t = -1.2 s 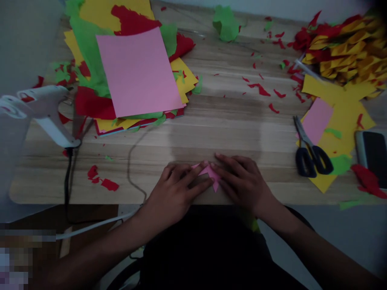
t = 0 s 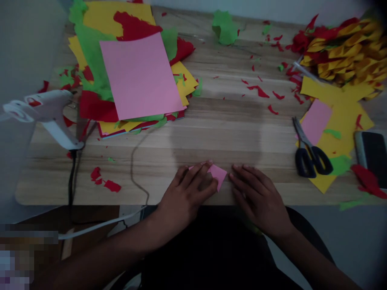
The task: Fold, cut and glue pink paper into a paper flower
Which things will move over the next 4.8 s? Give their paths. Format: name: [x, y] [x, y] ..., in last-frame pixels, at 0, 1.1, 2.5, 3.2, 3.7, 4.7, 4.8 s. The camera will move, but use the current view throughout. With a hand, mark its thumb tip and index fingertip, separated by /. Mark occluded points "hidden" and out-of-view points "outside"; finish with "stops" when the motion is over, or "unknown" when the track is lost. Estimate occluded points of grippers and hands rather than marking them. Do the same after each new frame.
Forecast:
folded pink paper: [215, 174] [210, 171] [203, 172] stops
left hand: [198, 195]/[216, 183] [207, 195]/[213, 178] [200, 195]/[204, 174] stops
right hand: [235, 191]/[228, 176] [219, 172]/[220, 166] [218, 181]/[204, 175] [216, 184]/[205, 177] [220, 183]/[209, 178] [218, 180]/[207, 175] [218, 180]/[205, 175]

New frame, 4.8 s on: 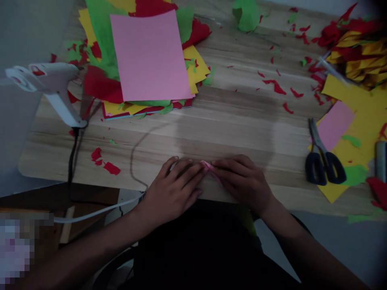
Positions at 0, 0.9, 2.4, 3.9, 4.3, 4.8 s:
left hand: [200, 188]/[207, 169] [201, 189]/[210, 169] [194, 186]/[218, 177] stops
right hand: [220, 174]/[207, 168] [220, 180]/[208, 172] [224, 180]/[212, 170] [213, 160]/[215, 167] [211, 158]/[213, 165] [215, 164]/[217, 171]

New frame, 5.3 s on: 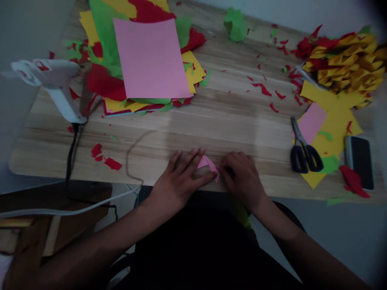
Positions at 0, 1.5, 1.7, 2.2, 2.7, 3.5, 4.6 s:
folded pink paper: [206, 163] [203, 161] [205, 163] [205, 159] [206, 165] [207, 162] [214, 154]
left hand: [192, 181]/[215, 172] [190, 182]/[212, 171] [189, 182]/[213, 173] [189, 178]/[212, 169] [184, 182]/[214, 172] [181, 179]/[211, 166] [210, 157]/[211, 147]
right hand: [219, 164]/[221, 171] [214, 158]/[214, 164] [222, 166]/[222, 172] [214, 157]/[213, 160] [219, 162]/[217, 160] [215, 156]/[212, 153] [220, 161]/[217, 156]

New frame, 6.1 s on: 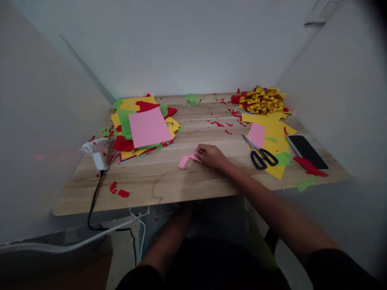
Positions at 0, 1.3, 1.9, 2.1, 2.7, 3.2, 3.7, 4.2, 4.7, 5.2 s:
folded pink paper: [189, 159] [200, 157] [207, 153] [205, 153] [203, 145] [202, 148] [200, 151] [205, 150] stops
right hand: [196, 154]/[197, 155] [210, 150]/[209, 151] [216, 161]/[210, 158] [214, 157]/[211, 154] [209, 128]/[208, 129] [203, 141]/[202, 141] [206, 146]/[201, 148] [219, 151]/[213, 153] [210, 148]/[201, 149] [219, 154]/[209, 155]

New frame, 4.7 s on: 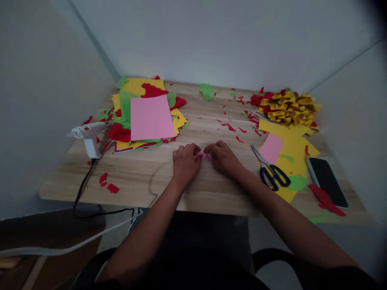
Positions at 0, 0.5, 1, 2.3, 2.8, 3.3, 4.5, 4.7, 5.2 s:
folded pink paper: [203, 155] [206, 156] [207, 155] [206, 149] [205, 151] [206, 145] [200, 145] [205, 149] [211, 156]
left hand: [200, 154]/[199, 152] [199, 155]/[198, 154] [199, 155]/[199, 155] [199, 150]/[199, 150] [201, 154]/[200, 153] [202, 152]/[201, 142] [195, 141]/[189, 143] [203, 145]/[197, 146] [214, 162]/[211, 144]
right hand: [215, 155]/[205, 154] [224, 164]/[212, 163] [222, 162]/[210, 157] [211, 152]/[210, 142] [205, 156]/[207, 139] [214, 147]/[214, 142] [214, 150]/[215, 152] [212, 153]/[213, 153] [219, 146]/[217, 147]

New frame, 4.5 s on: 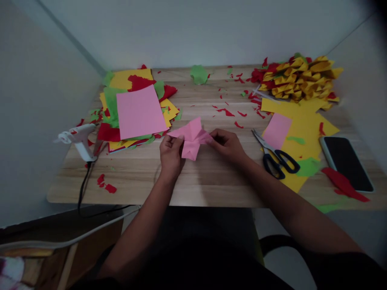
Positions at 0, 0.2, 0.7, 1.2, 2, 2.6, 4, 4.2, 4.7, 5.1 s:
folded pink paper: [192, 138] [197, 142] [205, 149] [218, 149] [199, 134] [204, 130] [214, 136] [212, 145] [197, 172] [199, 171]
left hand: [185, 135]/[180, 137] [193, 138]/[189, 139] [207, 155]/[203, 136] [206, 155]/[205, 152] [194, 138]/[183, 137] [198, 140]/[192, 136] [196, 145]/[199, 136] [201, 146]/[198, 142] [194, 188]/[196, 192] [197, 187]/[202, 176]
right hand: [207, 141]/[209, 143] [204, 145]/[207, 145] [210, 137]/[210, 138] [219, 137]/[215, 138] [202, 154]/[200, 147] [204, 140]/[212, 145] [203, 144]/[207, 149] [201, 153]/[206, 154] [202, 178]/[208, 164] [207, 178]/[210, 175]

